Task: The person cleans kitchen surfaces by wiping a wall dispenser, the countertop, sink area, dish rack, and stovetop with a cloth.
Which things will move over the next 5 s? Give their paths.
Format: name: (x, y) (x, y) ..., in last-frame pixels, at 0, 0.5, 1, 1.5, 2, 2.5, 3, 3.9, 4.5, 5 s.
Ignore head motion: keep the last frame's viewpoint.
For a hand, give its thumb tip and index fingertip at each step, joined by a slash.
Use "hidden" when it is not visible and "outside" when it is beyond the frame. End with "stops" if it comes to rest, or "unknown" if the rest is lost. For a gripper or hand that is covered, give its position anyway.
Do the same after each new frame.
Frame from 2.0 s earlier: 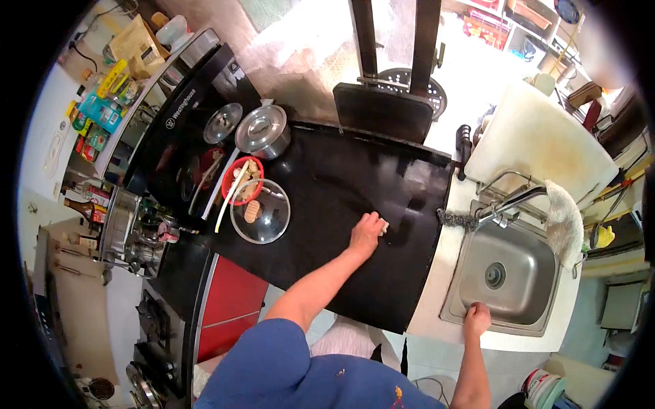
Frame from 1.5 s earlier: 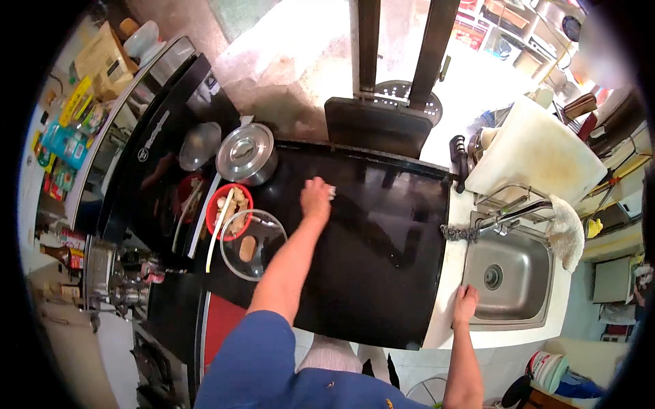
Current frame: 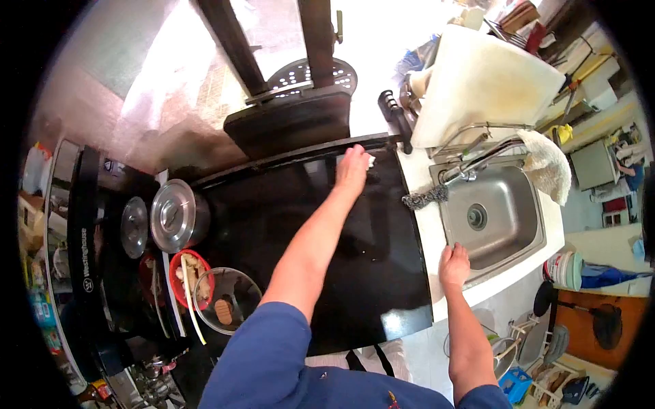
crumpled white wipe: (369, 161) (415, 171) (404, 170) (435, 203) (437, 205) (426, 207) (419, 204) (450, 284) (427, 253) (441, 274)
gray steel wool scrubber: (426, 196) (426, 196) (402, 156) (381, 156) stops
left hand: (366, 158)/(367, 156) (415, 173)/(416, 166) (399, 170)/(407, 163) (432, 201)/(435, 198) (432, 201)/(436, 200) (428, 205)/(426, 203) (420, 199)/(420, 199) (450, 282)/(450, 279) (428, 247)/(429, 239) (441, 270)/(443, 268)
right hand: (448, 245)/(457, 242) (448, 246)/(456, 242) (447, 246)/(456, 243) (448, 246)/(457, 243) (448, 245)/(457, 243) (448, 246)/(457, 244) (448, 245)/(456, 244) (479, 263)/(479, 261) stops

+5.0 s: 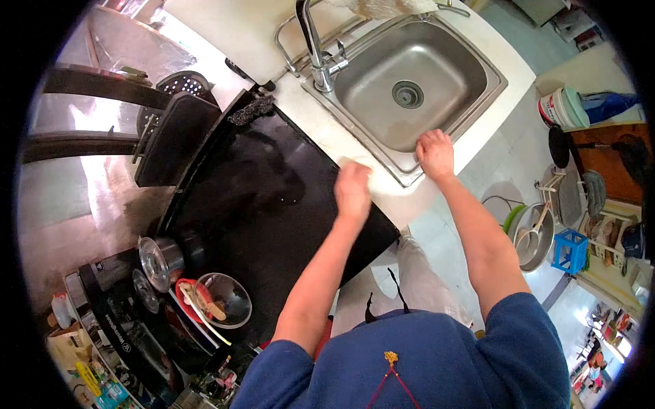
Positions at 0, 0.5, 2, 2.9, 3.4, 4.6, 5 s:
crumpled white wipe: (368, 178) (319, 138) (299, 148) (363, 204) (280, 187) (220, 222) (213, 220)
left hand: (366, 174)/(368, 170) (311, 136)/(318, 132) (298, 155)/(300, 147) (360, 210)/(364, 204) (268, 185)/(270, 180) (218, 221)/(213, 221) (207, 222)/(209, 222)

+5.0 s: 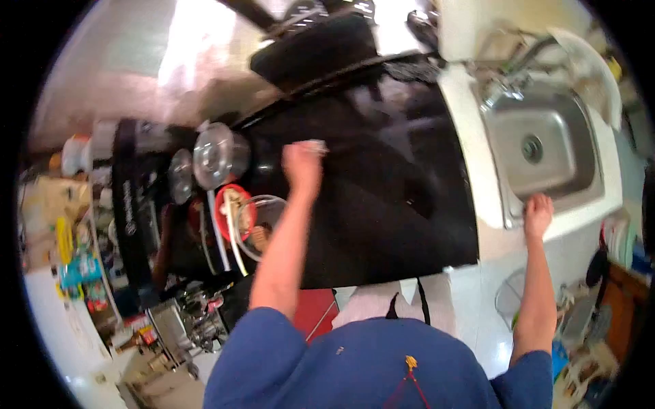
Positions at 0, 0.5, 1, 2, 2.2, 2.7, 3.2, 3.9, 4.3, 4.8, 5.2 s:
crumpled white wipe: (316, 148) (413, 195) (459, 195) (423, 239) (471, 266) (328, 213) (455, 280) (343, 257) (318, 185) (428, 245) (337, 229)
left hand: (309, 146)/(309, 147) (408, 197)/(412, 188) (453, 196)/(462, 188) (430, 244)/(433, 235) (470, 269)/(476, 263) (320, 216)/(318, 208) (451, 272)/(457, 268) (338, 258)/(340, 255) (313, 181)/(312, 179) (424, 240)/(422, 237) (330, 227)/(332, 224)
right hand: (532, 198)/(532, 197) (532, 196)/(532, 197) (531, 196)/(530, 192) (462, 259)/(449, 257) (467, 250)/(460, 247) (466, 262)/(455, 260) (469, 277)/(459, 275) (474, 280)/(466, 278) (473, 283)/(464, 281) stops

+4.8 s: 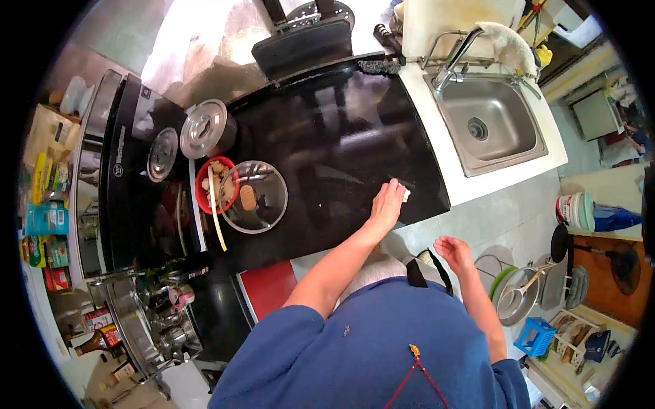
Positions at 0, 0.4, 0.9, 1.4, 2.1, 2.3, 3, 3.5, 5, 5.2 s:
crumpled white wipe: (404, 194) (321, 190) (314, 182) (316, 192) (318, 197) (314, 175) (394, 186) (289, 241) (373, 297) (353, 327)
left hand: (401, 189)/(398, 189) (314, 189)/(316, 185) (312, 184)/(311, 179) (312, 190)/(311, 191) (311, 193)/(311, 192) (308, 173)/(309, 168) (391, 187)/(393, 182) (291, 239)/(287, 234) (364, 299)/(362, 291) (345, 329)/(342, 322)
right hand: (449, 235)/(441, 236) (447, 237)/(439, 238) (449, 236)/(441, 237) (448, 239)/(441, 239) (448, 236)/(440, 236) (451, 238)/(444, 239) (464, 248)/(455, 247) (442, 225)/(434, 227) (420, 241)/(410, 245) (386, 262)/(376, 261)

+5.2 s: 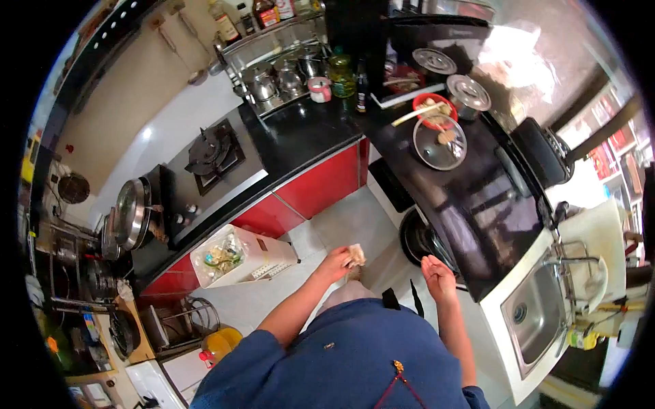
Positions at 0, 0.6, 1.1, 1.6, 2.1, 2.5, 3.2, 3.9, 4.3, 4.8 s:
crumpled white wipe: (355, 256) (299, 270) (287, 292) (244, 285) (231, 220) (275, 128) (332, 150) (341, 40) (357, 14) outside
left hand: (352, 248)/(356, 245) (290, 267)/(294, 262) (294, 292)/(290, 281) (234, 281)/(236, 277) (227, 213)/(224, 202) (269, 127)/(264, 114) (324, 155)/(323, 146) (340, 44)/(338, 34) (359, 18)/(352, 11) outside
right hand: (435, 261)/(429, 254) (349, 220)/(343, 223) (237, 193)/(232, 198) (206, 261)/(203, 256) (233, 193)/(233, 188) (289, 121)/(283, 117) (338, 144)/(332, 145) outside outside outside

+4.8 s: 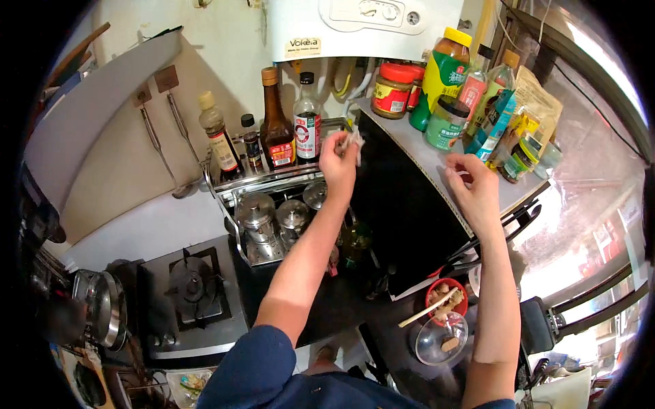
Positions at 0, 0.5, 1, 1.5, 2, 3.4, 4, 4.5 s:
crumpled white wipe: (351, 143) (415, 182) (357, 119) (356, 119) (401, 171) (392, 170) (423, 231) (358, 131)
left hand: (355, 141)/(346, 133) (410, 179)/(407, 177) (361, 115)/(356, 112) (359, 113)/(355, 107) (403, 171)/(399, 166) (391, 169)/(388, 167) (418, 231)/(421, 227) (358, 128)/(359, 128)
right hand: (448, 168)/(451, 158) (454, 164)/(454, 156) (454, 165)/(454, 157) (455, 164)/(452, 160) (461, 161)/(453, 157) (463, 157)/(455, 153) stops

